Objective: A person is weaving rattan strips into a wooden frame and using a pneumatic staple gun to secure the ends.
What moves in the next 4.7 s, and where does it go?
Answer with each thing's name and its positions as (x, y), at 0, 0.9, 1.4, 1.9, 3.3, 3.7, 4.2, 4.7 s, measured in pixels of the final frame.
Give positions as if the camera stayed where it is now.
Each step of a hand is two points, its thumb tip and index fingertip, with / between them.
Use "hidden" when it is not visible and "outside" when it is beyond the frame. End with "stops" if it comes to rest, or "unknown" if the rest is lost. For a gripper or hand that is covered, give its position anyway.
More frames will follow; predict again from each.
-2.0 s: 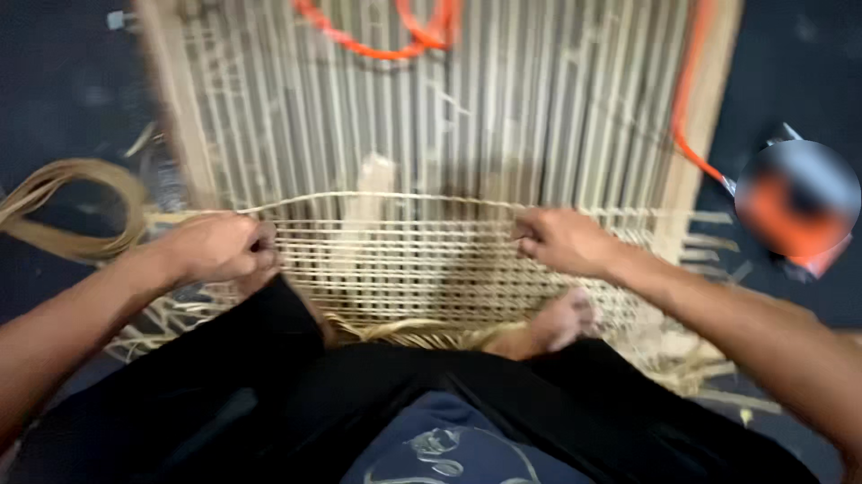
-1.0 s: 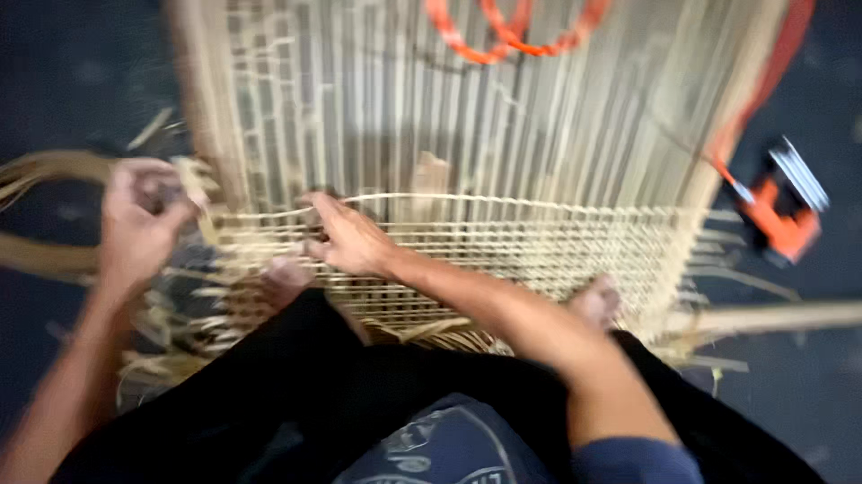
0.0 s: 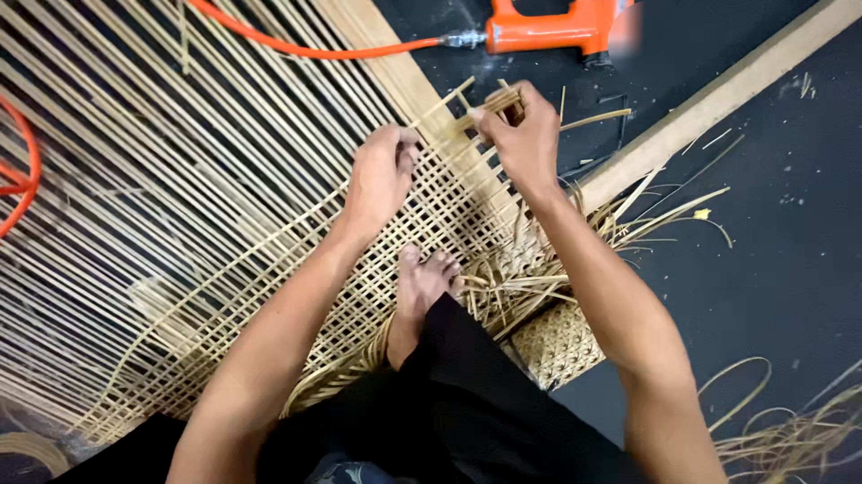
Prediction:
left hand: (400, 154)/(414, 149) (430, 180)/(425, 150) (435, 180)/(426, 149) (436, 171)/(429, 140) (429, 182)/(425, 144) (415, 135)/(412, 113) (404, 141)/(420, 121) (430, 187)/(427, 151)
right hand: (479, 112)/(494, 116) (471, 107)/(491, 109) (463, 110)/(480, 102) (471, 177)/(461, 155) (462, 108)/(455, 114) (462, 99)/(461, 100) (472, 109)/(449, 116) (469, 111)/(469, 128)

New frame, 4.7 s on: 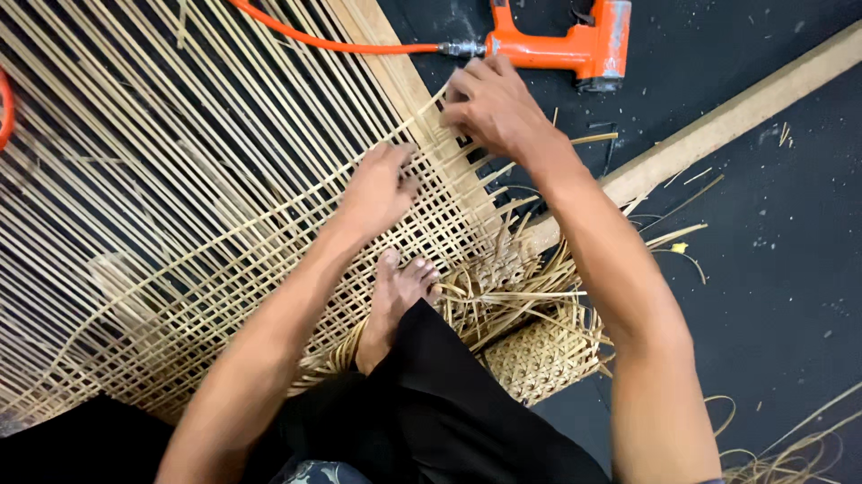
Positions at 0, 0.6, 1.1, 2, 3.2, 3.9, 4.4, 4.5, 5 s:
long thin rattan strip: (236, 231) (233, 232) (229, 229) (224, 235) (242, 240) (247, 230) (258, 227) stops
left hand: (417, 184)/(418, 148) (372, 208)/(375, 185) (316, 218)/(332, 193) (111, 285)/(152, 273) (304, 197)/(311, 219) (405, 138)/(411, 140) (399, 129)/(418, 115) (405, 129)/(415, 124) (396, 130)/(420, 114)
right hand: (463, 113)/(462, 130) (403, 159)/(403, 165) (464, 74)/(451, 59) (430, 115)/(441, 129) (441, 111)/(448, 123) (446, 106)/(447, 110) (431, 97)/(446, 99) stops

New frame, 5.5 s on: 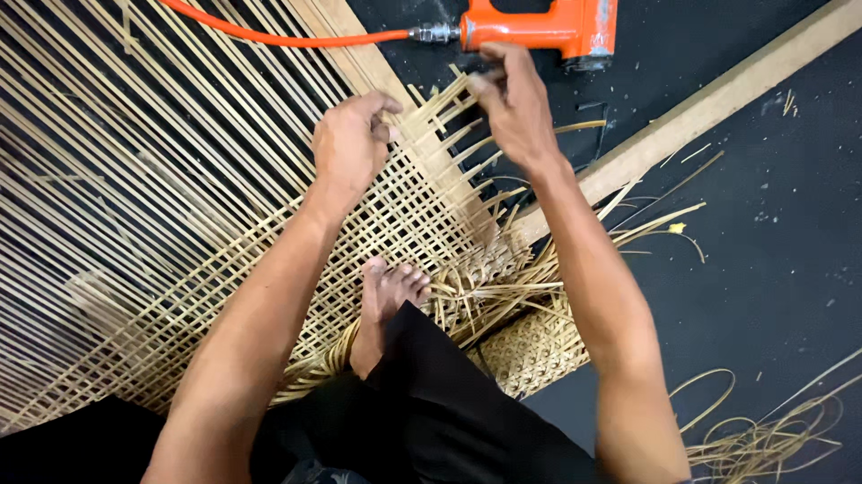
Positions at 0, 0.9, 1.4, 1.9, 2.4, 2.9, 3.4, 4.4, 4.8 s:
orange pneumatic staple gun: (543, 27) (543, 27) (543, 27) (543, 27) (543, 27) (543, 27) (548, 8) (481, 152) (479, 149)
orange air hose: (283, 40) (283, 40) (283, 40) (283, 40) (283, 40) (283, 40) (283, 40) (141, 262) (141, 262)
long thin rattan strip: (236, 239) (240, 246) (240, 244) (242, 238) (243, 239) (241, 241) (240, 243) (258, 232) (259, 232)
left hand: (367, 133)/(398, 112) (366, 133)/(397, 111) (367, 130)/(396, 109) (387, 123)/(398, 112) (385, 124)/(399, 109) (379, 119)/(401, 111) (386, 120)/(402, 112) (400, 120)/(399, 115) (403, 119)/(399, 112)
right hand: (473, 80)/(483, 47) (437, 112)/(441, 82) (430, 101)/(447, 105) (436, 89)/(453, 100) (436, 84)/(456, 99) (428, 79)/(455, 89) outside/(543, 17) (478, 183)/(481, 178) (476, 178)/(478, 167)

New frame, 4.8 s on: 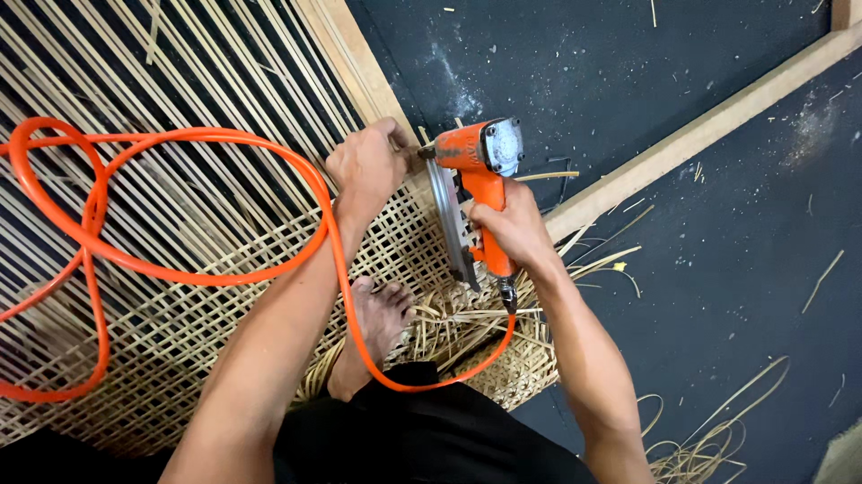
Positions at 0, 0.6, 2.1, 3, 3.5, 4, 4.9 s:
orange pneumatic staple gun: (478, 186) (467, 183) (271, 179) outside outside outside outside
orange air hose: (175, 262) (170, 264) outside outside outside outside outside
long thin rattan strip: (240, 250) (238, 250) (152, 308) stops
left hand: (409, 154)/(405, 148) (408, 157)/(405, 147) (158, 470)/(191, 350) unknown
right hand: (475, 210)/(475, 201) (459, 208)/(465, 206) (299, 118)/(315, 137) outside outside outside outside

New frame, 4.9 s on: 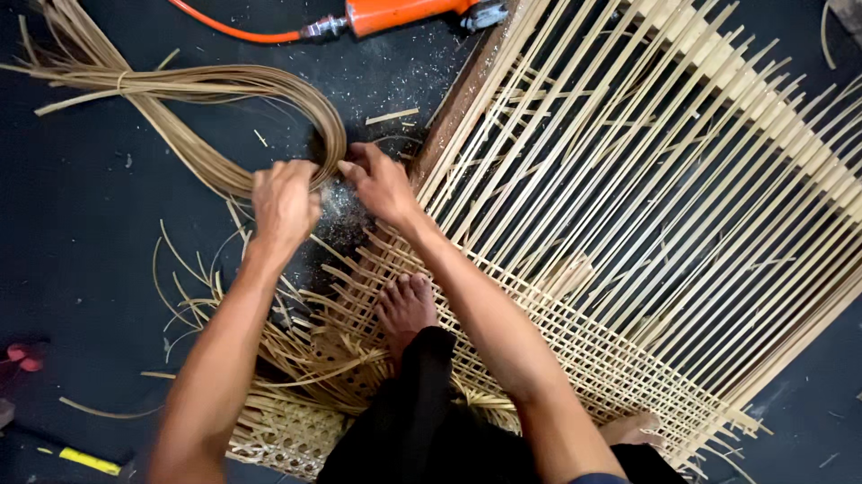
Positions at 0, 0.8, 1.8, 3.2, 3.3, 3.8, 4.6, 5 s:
looped bundle of rattan strips: (222, 118) (217, 79) (237, 94) stops
long thin rattan strip: hidden (356, 104) (189, 200) (149, 152) (150, 147) (165, 137) (177, 142) (182, 141)
left hand: (314, 195)/(313, 174) (325, 138)/(305, 102) (373, 186)/(365, 172) (403, 190)/(397, 196) (408, 188)/(397, 191) (413, 190)/(403, 193) (419, 183)/(412, 189) (421, 177)/(415, 186)
right hand: (337, 166)/(347, 150) (355, 156)/(354, 164) (448, 225)/(441, 218) (437, 257)/(432, 227) (419, 260)/(420, 219) (427, 227)/(439, 192) (425, 225)/(441, 186) (430, 220)/(432, 188)

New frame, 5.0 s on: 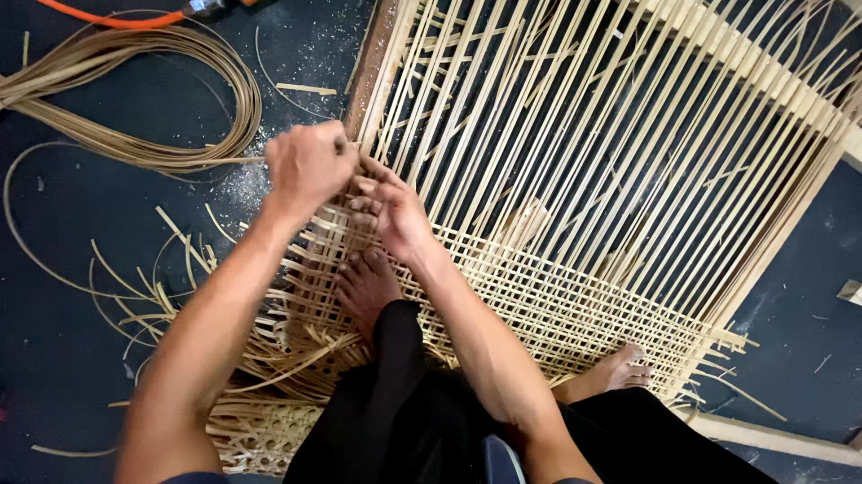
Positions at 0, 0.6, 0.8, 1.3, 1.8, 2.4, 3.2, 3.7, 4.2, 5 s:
long thin rattan strip: (65, 144) (65, 147) (68, 157) (59, 135) (66, 136) (167, 93) (198, 94) (221, 84) (217, 84) (230, 80)
left hand: (346, 148)/(342, 158) (347, 156)/(334, 152) (345, 167)/(346, 168) (327, 155)/(325, 157) (329, 146)/(324, 144) (338, 143)/(338, 142) (337, 137)/(335, 136) (357, 134)/(360, 131) (358, 136)/(357, 135) (342, 133)/(337, 128)
right hand: (365, 191)/(364, 160) (359, 179)/(366, 160) (374, 168)/(374, 172) (382, 155)/(381, 149) (382, 142)/(383, 143) (419, 153)/(416, 153) (434, 153)/(433, 146) (450, 171)/(448, 167) (459, 167)/(458, 167) (473, 172)/(477, 173)

